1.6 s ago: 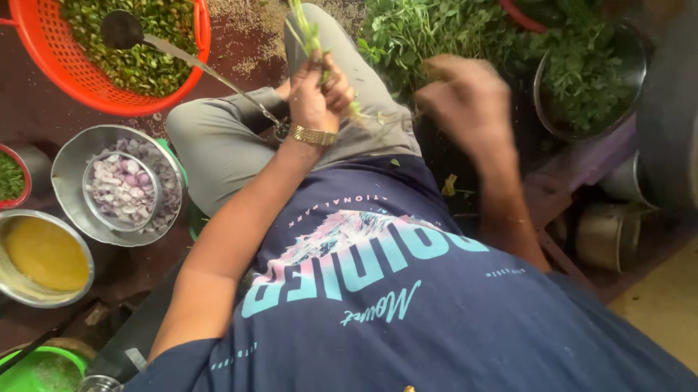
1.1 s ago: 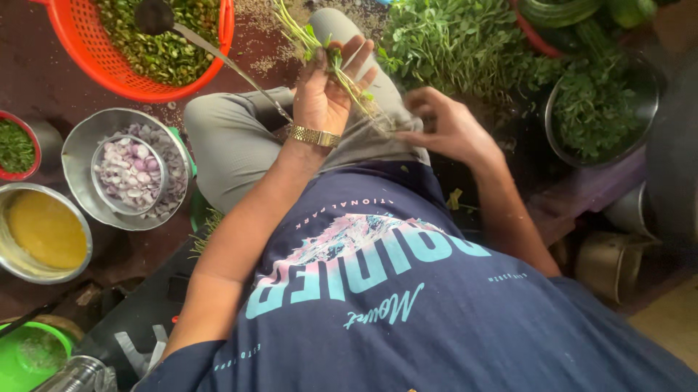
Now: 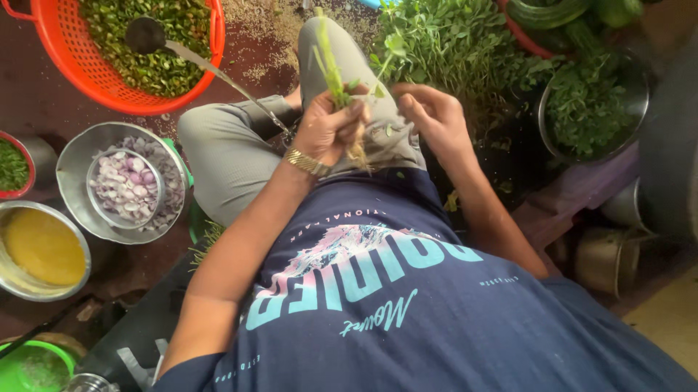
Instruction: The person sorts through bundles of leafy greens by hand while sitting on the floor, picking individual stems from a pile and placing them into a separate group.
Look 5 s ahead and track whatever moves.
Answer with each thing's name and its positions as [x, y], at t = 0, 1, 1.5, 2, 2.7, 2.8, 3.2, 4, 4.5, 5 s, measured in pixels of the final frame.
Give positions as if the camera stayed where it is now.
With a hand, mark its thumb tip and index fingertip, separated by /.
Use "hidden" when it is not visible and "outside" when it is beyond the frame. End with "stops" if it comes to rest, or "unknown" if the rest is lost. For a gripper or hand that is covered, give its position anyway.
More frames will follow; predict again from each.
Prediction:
bunch of stripped green stems: [339, 96] [274, 105] [331, 101] [281, 100] [240, 245] [238, 235] hidden hidden hidden hidden
bunch of leafy greens: hidden hidden hidden hidden hidden hidden [428, 50] hidden hidden [520, 23]
left hand: [359, 104]/[364, 95] [301, 112]/[299, 92] [347, 127]/[348, 117] [305, 110]/[314, 91] [257, 254]/[226, 264] [260, 249]/[231, 262] [221, 234]/[195, 219] [276, 218]/[256, 197] [279, 209]/[259, 190] [395, 87]/[401, 54]
right hand: [396, 108]/[393, 95] [396, 79]/[398, 78] [382, 83]/[378, 91] [486, 81]/[491, 48] unknown

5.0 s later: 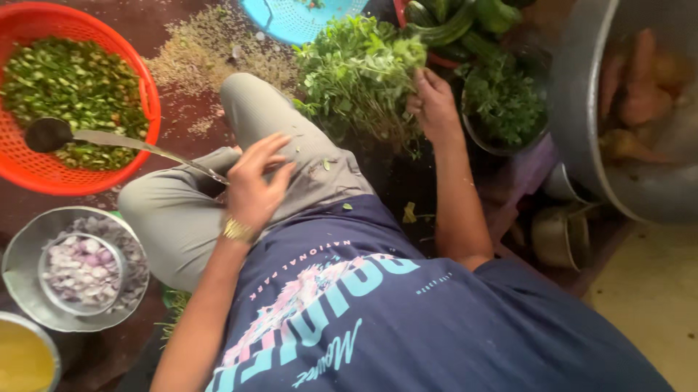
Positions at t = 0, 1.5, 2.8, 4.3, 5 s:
bunch of leafy greens: [401, 65] [325, 112] [348, 112] [172, 283] [209, 306]
left hand: [291, 166]/[287, 138] [329, 132]/[335, 142] [323, 181]/[322, 182] [186, 279]/[196, 272] [236, 308]/[205, 326]
right hand: [417, 70]/[407, 76] [348, 120]/[346, 116] [354, 117]/[356, 111] [248, 158]/[239, 142] [339, 112]/[334, 96]

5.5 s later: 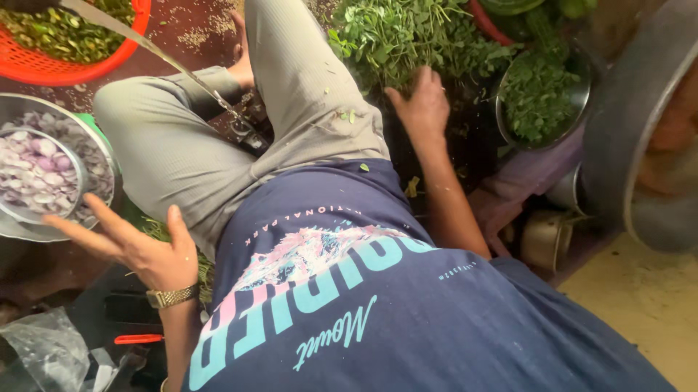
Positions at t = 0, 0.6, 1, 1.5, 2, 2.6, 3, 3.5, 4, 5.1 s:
bunch of leafy greens: hidden [432, 52] [428, 46] [437, 52] [478, 58] [517, 59] [401, 86] [361, 95] [372, 86] [341, 94]
left hand: [176, 214]/[91, 205] [184, 204]/[109, 190] [175, 205]/[105, 191] [175, 199]/[108, 180] [189, 185]/[139, 156] [327, 163]/[329, 133] [402, 118]/[420, 112] [365, 122]/[365, 111] [355, 115]/[345, 107] [357, 122]/[357, 105]
right hand: [391, 94]/[412, 84] [425, 70]/[436, 69] [417, 71]/[425, 58] [450, 70]/[445, 87] [481, 79]/[487, 65] [511, 67]/[510, 60] [424, 114]/[418, 109] [398, 120]/[381, 122] [398, 116]/[393, 99] [374, 121]/[377, 126]

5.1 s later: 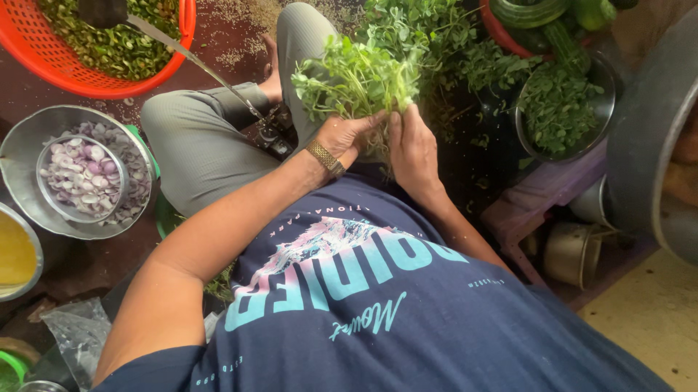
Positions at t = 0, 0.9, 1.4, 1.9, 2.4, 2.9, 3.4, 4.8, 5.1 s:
bunch of leafy greens: [365, 89] [362, 78] [335, 106] [339, 91] [366, 98] [320, 100] [378, 85] [372, 109] [347, 101]
handful of plucked leaves: hidden hidden [424, 77] [368, 85] [383, 59] [499, 11] [410, 71] [479, 49] [555, 86]
left hand: [379, 117]/[381, 102] [373, 108]/[372, 111] [351, 134]/[351, 127] [337, 131]/[338, 136] [356, 139]/[348, 133] [336, 130]/[337, 136] [386, 119]/[383, 120] [392, 138]/[379, 136] [369, 121]/[372, 117]
right hand: [395, 115]/[398, 120] [388, 103]/[389, 92] [417, 107]/[422, 114] [347, 133]/[356, 121] [377, 86]/[372, 83] [492, 22]/[489, 18] [405, 94]/[403, 75] [465, 87]/[470, 61] [528, 90]/[560, 85]

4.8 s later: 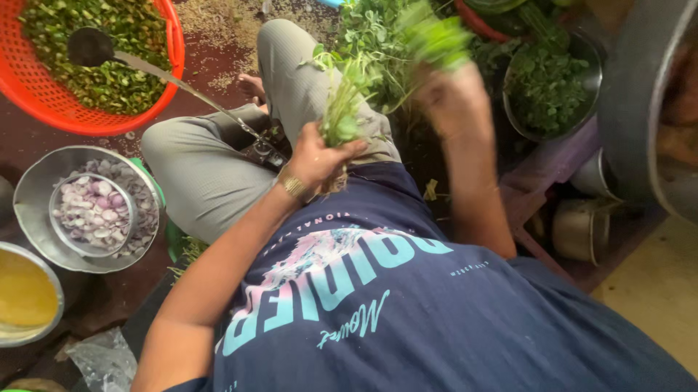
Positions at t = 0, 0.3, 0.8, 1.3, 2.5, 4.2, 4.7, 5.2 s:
bunch of leafy greens: [340, 118] [315, 115] [317, 106] [317, 106] [340, 114] [215, 281] hidden hidden
handful of plucked leaves: [436, 39] [523, 60] [545, 90] hidden hidden hidden hidden hidden
left hand: [365, 142]/[353, 142] [339, 130]/[343, 125] [339, 121]/[346, 116] [337, 113]/[344, 110] [359, 140]/[355, 139] [254, 281]/[213, 309] [203, 231]/[159, 225] [345, 106]/[346, 98]
right hand: [430, 79]/[430, 52] [497, 68]/[528, 58] [539, 111]/[554, 110] [526, 106]/[529, 101] [413, 85]/[411, 77] [416, 46]/[417, 43] [383, 71]/[387, 56] [413, 66]/[409, 63]

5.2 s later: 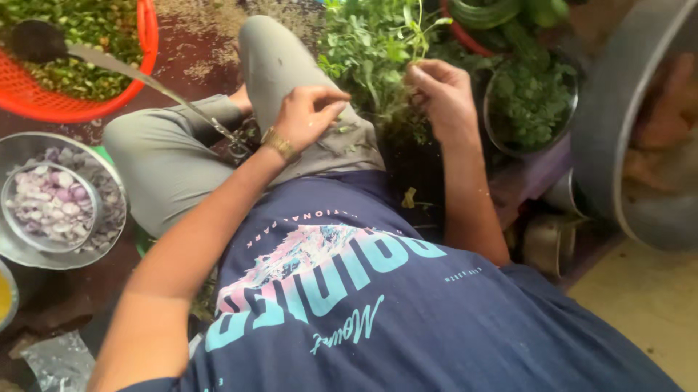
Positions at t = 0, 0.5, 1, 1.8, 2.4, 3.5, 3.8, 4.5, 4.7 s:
thin leafy sprigs: [418, 46] [383, 86] [303, 81] [305, 91] [313, 88] [335, 103] [322, 111] hidden hidden
small leafy sprig tops: hidden hidden [441, 55] [415, 53] [397, 51] [445, 65] [561, 85] hidden hidden
left hand: [343, 102]/[345, 93] [375, 108]/[373, 104] [305, 100]/[304, 104] [309, 111]/[314, 111] [322, 106]/[331, 107] [325, 119]/[329, 124] [319, 123]/[325, 130] [214, 280]/[196, 271] [202, 254]/[177, 241]
right hand: [415, 71]/[411, 68] [386, 106]/[383, 104] [417, 72]/[414, 65] [368, 97]/[375, 90] [398, 69]/[393, 72] [431, 71]/[433, 72] [543, 77]/[550, 77] [391, 89]/[411, 78] [427, 87]/[423, 85]

